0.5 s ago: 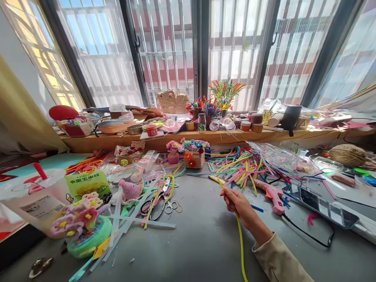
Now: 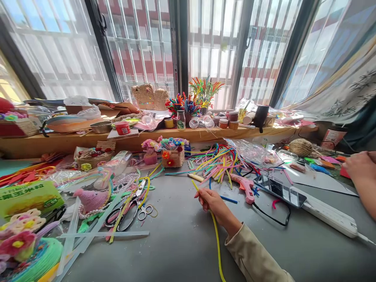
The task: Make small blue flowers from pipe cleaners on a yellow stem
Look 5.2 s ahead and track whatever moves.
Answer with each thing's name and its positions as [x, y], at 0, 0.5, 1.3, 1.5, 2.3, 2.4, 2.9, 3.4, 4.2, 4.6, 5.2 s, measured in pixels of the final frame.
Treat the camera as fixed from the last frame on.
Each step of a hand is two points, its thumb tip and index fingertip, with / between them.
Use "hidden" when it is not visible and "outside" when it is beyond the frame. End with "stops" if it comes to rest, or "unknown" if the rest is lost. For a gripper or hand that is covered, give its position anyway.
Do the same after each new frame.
yellow pipe cleaner: [216, 227] [191, 221] [167, 171] [170, 165] [177, 177] stops
light blue pipe cleaner: [179, 173] [179, 173] [179, 173] [179, 173] [183, 182] [182, 183] [192, 164] [195, 183] [184, 187] [172, 178] [175, 185]
right hand: [201, 188]/[196, 198] [200, 182]/[197, 187] [209, 171]/[206, 172] [209, 168]/[206, 169] [175, 201]/[169, 203] [172, 207]/[167, 210] [186, 193]/[183, 190] [209, 171]/[205, 176] [208, 172]/[202, 173] [193, 186]/[188, 192] [188, 193]/[189, 205]

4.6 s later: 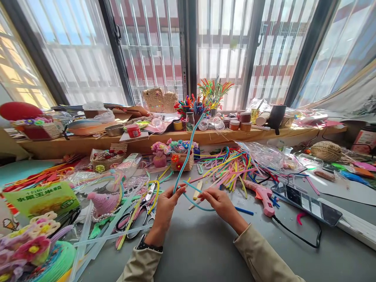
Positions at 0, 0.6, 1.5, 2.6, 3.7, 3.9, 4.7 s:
light blue pipe cleaner: [181, 182] [184, 189] [184, 188] [200, 200] stops
left hand: [185, 188]/[185, 185] [182, 188]/[183, 193] [182, 186]/[182, 188] [187, 196]/[190, 194] [180, 194]/[185, 191] [180, 194]/[185, 191] [185, 195]/[188, 194]
right hand: [203, 193]/[198, 199] [199, 200]/[199, 212] [201, 196]/[204, 202] [209, 193]/[208, 194] [210, 190]/[209, 190] [210, 189]/[209, 188] [207, 190]/[206, 195]

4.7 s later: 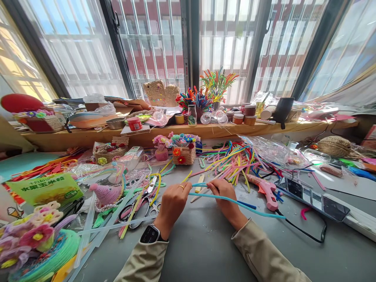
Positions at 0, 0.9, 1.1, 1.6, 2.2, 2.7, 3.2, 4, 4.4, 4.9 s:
light blue pipe cleaner: [201, 194] [200, 197] [201, 198] [201, 199] [199, 189] [192, 185] [194, 186] [193, 185] [193, 185] [198, 189]
left hand: [187, 188]/[190, 187] [186, 189]/[189, 189] [186, 190]/[189, 190] [189, 191]/[190, 192] [185, 186]/[186, 187] [188, 182]/[188, 193] [189, 184]/[190, 188] [187, 181]/[186, 192] [188, 182]/[186, 188] [195, 188]/[193, 193]
right hand: [208, 184]/[208, 189] [206, 187]/[204, 188] [206, 187]/[204, 188] [205, 188]/[204, 189] [220, 174]/[220, 176] [225, 172]/[226, 174] [227, 172]/[227, 176] [225, 174]/[225, 174] [225, 174]/[225, 173] [206, 184]/[203, 183]

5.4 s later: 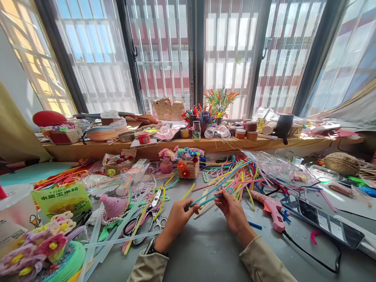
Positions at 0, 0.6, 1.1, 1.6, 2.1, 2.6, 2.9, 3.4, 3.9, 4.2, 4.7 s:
light blue pipe cleaner: [203, 200] [199, 201] [198, 197] [199, 198] [200, 199] [199, 199] [197, 199] [194, 197] [187, 195] stops
left hand: [199, 205]/[199, 214] [195, 198]/[196, 207] [193, 197]/[193, 201] [193, 198]/[193, 202] [195, 199]/[195, 209] [194, 197]/[195, 206] [192, 195]/[195, 197] [188, 192]/[189, 201] [181, 189]/[183, 198] [182, 190]/[184, 198] [189, 192]/[190, 196]
right hand: [223, 191]/[219, 194] [227, 190]/[228, 194] [225, 191]/[223, 190] [225, 191]/[224, 189] [228, 190]/[228, 188] [231, 189]/[231, 195] [230, 189]/[230, 195] [226, 190]/[225, 193] [209, 205]/[207, 199] [208, 205]/[205, 204] [201, 210]/[198, 217]

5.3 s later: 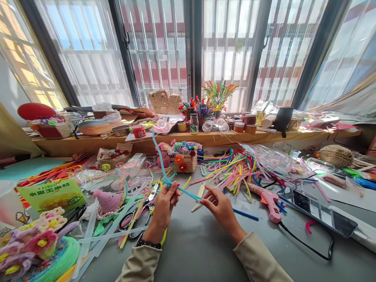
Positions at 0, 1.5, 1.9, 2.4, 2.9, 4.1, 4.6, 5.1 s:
light blue pipe cleaner: [175, 186] [190, 196] [182, 184] [181, 188] [185, 193] [187, 195] [185, 191] [187, 191]
left hand: [178, 184]/[180, 185] [192, 194]/[191, 203] [182, 183]/[185, 185] [181, 184]/[183, 188] [185, 187]/[186, 185] [187, 187]/[188, 191] [184, 185]/[183, 188] [185, 187]/[185, 189]
right hand: [200, 201]/[201, 189] [227, 182]/[221, 184] [219, 185]/[211, 186] [220, 184]/[212, 188] [213, 188]/[205, 192] [196, 208]/[195, 214] [201, 199]/[202, 200] [207, 196]/[206, 193]

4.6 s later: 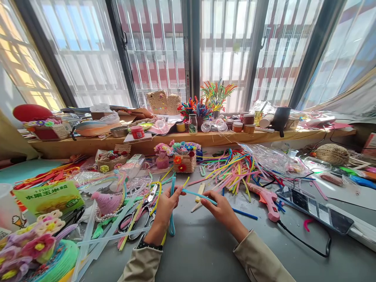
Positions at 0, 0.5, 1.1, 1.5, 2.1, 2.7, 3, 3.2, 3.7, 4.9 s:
left hand: [183, 186]/[182, 189] [185, 187]/[184, 190] [183, 187]/[182, 190] [181, 186]/[179, 189] [181, 187]/[180, 188] [182, 186]/[180, 189] [181, 187]/[180, 189] [181, 186]/[180, 189] [180, 185]/[179, 190] [176, 184]/[176, 184]
right hand: [201, 200]/[201, 200] [207, 196]/[205, 194] [208, 197]/[207, 196] [206, 198]/[206, 198] [207, 198]/[206, 199] [208, 196]/[208, 198] [209, 195]/[209, 198] [210, 195]/[209, 197] [210, 197]/[211, 200] [207, 199]/[210, 199]

